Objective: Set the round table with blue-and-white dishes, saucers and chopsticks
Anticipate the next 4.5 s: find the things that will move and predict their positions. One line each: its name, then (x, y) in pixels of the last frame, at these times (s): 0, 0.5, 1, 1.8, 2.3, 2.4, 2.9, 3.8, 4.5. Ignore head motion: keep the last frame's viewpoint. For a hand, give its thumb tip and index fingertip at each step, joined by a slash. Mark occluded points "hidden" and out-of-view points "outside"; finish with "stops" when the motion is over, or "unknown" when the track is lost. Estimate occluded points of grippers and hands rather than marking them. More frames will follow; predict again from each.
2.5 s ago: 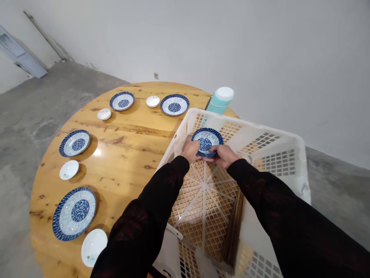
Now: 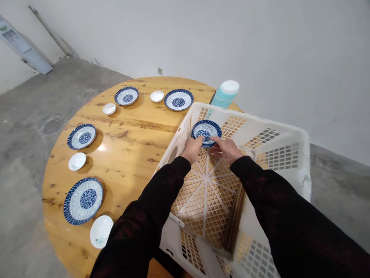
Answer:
stack of blue-and-white bowls: (206, 133) (209, 141) stops
left hand: (206, 136)/(203, 135) (168, 152)/(173, 156) (65, 230)/(77, 223) outside outside outside outside outside/(19, 216) outside/(17, 176)
right hand: (210, 138)/(212, 142) (275, 200)/(269, 192) outside outside outside outside outside (18, 212)/(25, 210) (10, 179)/(18, 178)

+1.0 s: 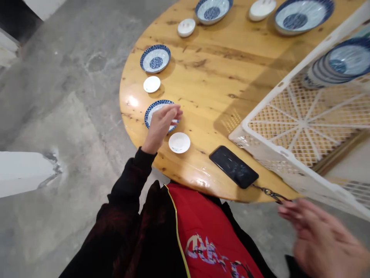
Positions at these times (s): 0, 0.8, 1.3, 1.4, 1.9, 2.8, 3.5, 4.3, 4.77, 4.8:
left hand: (177, 109)/(182, 109) (184, 206)/(185, 204) (139, 188)/(145, 185) (121, 183)/(128, 180) (92, 162)/(102, 163) (87, 111)/(98, 118) (78, 78)/(89, 87) (94, 27)/(102, 40) outside outside
right hand: (289, 209)/(289, 203) (215, 212)/(213, 204) (166, 191)/(172, 185) (146, 184)/(153, 179) (104, 165)/(111, 164) (101, 111)/(103, 113) (87, 86)/(90, 88) (104, 32)/(106, 37) outside/(117, 7) outside/(117, 6)

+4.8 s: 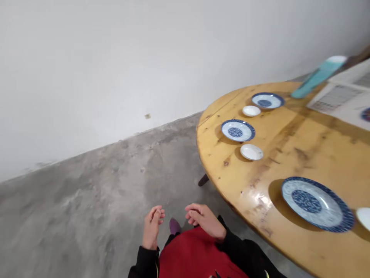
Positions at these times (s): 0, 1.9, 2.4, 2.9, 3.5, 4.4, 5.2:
blue-and-white plate: (267, 101) (268, 99) (272, 94) (242, 116) (233, 134) (234, 133) (221, 129)
left hand: (162, 207)/(163, 208) (255, 90)/(250, 93) (258, 86)/(258, 86) (237, 98)/(232, 100) (230, 114)/(224, 114) (232, 115)/(225, 116) (230, 110)/(228, 115)

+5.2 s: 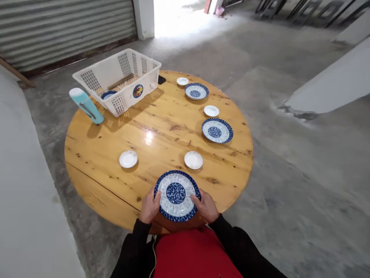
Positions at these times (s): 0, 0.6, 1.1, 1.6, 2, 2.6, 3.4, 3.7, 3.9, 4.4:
blue-and-white plate: (177, 195) (219, 214) (292, 212) (274, 162) (245, 134) (223, 129) (221, 130) (219, 131) (218, 131) (230, 133)
left hand: (158, 191)/(161, 192) (200, 208)/(199, 207) (271, 205)/(265, 204) (252, 163)/(255, 169) (229, 139)/(233, 144) (214, 136)/(211, 141) (214, 136)/(208, 141) (211, 136)/(204, 140) (211, 135)/(208, 140) (224, 133)/(216, 137)
right hand: (191, 194)/(190, 196) (238, 213)/(231, 213) (313, 210)/(305, 213) (289, 157)/(285, 163) (255, 129)/(253, 133) (230, 125)/(231, 125) (227, 126)/(221, 121) (225, 126)/(219, 123) (224, 125)/(221, 127) (236, 125)/(232, 128)

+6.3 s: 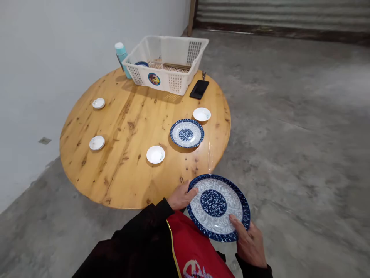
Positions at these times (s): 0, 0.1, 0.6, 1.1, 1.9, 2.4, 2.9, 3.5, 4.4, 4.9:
blue-and-white plate: (217, 206) (215, 189) (204, 153) (194, 133) (191, 135) (190, 135) (191, 137) (192, 136) (191, 137) (189, 134)
left hand: (198, 188)/(196, 191) (195, 175)/(194, 179) (184, 149)/(181, 153) (179, 134)/(175, 137) (177, 136)/(169, 137) (177, 135)/(168, 137) (179, 121)/(176, 122) (181, 123)/(179, 121) (177, 122)/(175, 124) (176, 127)/(169, 129)
right hand: (230, 213)/(227, 215) (229, 195)/(227, 199) (215, 151)/(214, 156) (204, 131)/(207, 134) (200, 136)/(204, 130) (199, 135)/(206, 127) (199, 135)/(206, 130) (199, 134)/(206, 131) stops

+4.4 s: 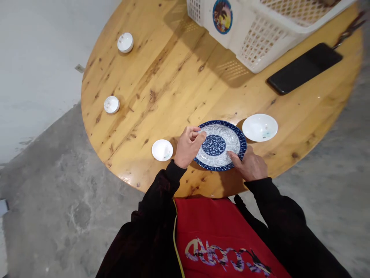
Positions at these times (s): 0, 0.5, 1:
blue-and-white plate: (217, 145) (216, 145) (209, 144)
left hand: (205, 132)/(200, 132) (201, 134)/(192, 128) (197, 138)/(196, 134)
right hand: (229, 151)/(243, 148) (229, 151)/(241, 148) (223, 147)/(221, 145)

